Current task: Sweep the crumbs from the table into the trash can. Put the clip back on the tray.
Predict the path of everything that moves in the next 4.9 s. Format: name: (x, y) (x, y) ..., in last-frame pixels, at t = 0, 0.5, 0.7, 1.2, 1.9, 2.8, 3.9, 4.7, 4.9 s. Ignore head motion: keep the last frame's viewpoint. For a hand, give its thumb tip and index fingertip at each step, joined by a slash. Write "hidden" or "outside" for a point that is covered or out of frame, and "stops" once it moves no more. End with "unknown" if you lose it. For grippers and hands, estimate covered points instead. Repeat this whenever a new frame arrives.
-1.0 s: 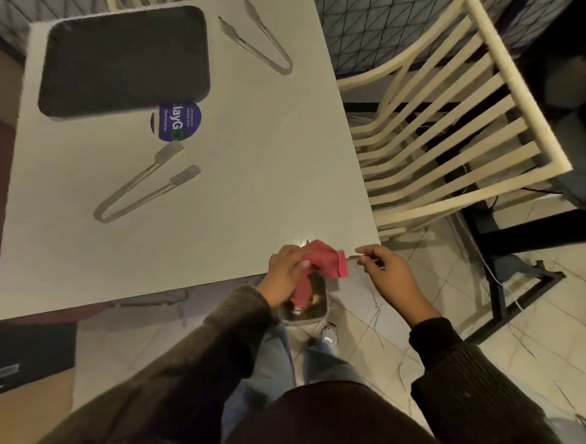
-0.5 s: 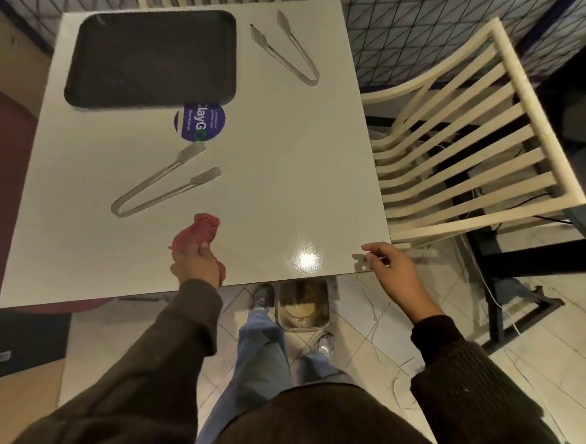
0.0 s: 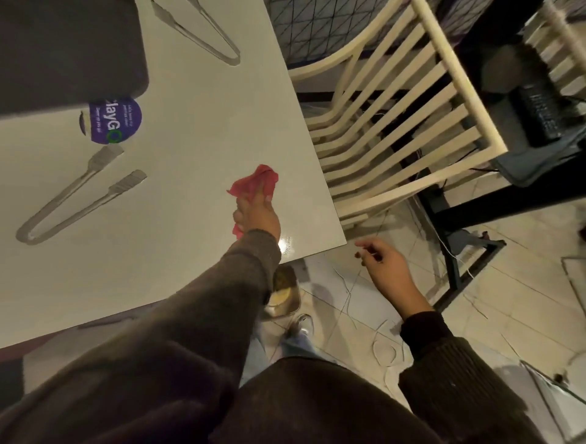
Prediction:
pink cleaning cloth: (255, 188) (311, 226) (305, 263) (290, 165) (274, 153) stops
metal tongs: (82, 197) (82, 197) (82, 197) (82, 197) (82, 197) (82, 197) (98, 188) outside outside
left hand: (264, 199)/(261, 186) (308, 237)/(317, 228) (300, 270)/(312, 265) (275, 162)/(284, 154) (253, 189)/(263, 182) outside (87, 214)/(85, 179) outside outside
right hand: (360, 251)/(352, 244) (361, 263)/(355, 259) (351, 257)/(343, 252) (346, 232)/(336, 227) (345, 235)/(336, 229) (120, 139)/(93, 133) (125, 139)/(104, 135) outside (5, 52)/(33, 14)

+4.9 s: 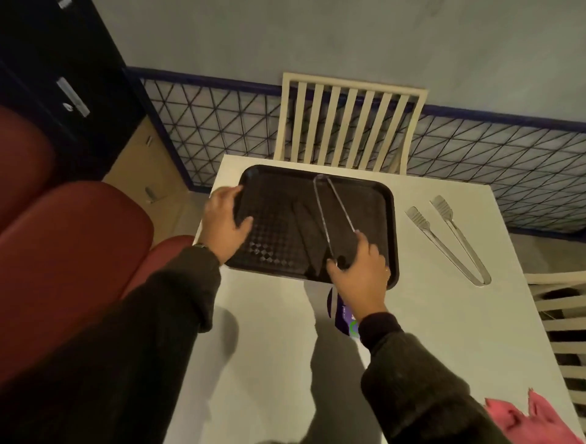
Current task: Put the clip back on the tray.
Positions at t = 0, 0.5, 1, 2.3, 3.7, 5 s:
metal tongs: (335, 222) (351, 221) (349, 222) (351, 232) stops
metal tongs: (451, 242) (451, 242) (451, 242) (445, 234) (284, 205) (287, 221)
left hand: (251, 217)/(239, 187) (222, 245)/(224, 242) (223, 248)/(227, 245) (290, 262)/(300, 255) (296, 234)/(263, 206) (281, 244)/(283, 228)
right hand: (329, 258)/(360, 231) (336, 244)/(367, 236) (328, 235)/(367, 233) (454, 257)/(465, 252) (374, 274)/(389, 256) (385, 275)/(386, 268)

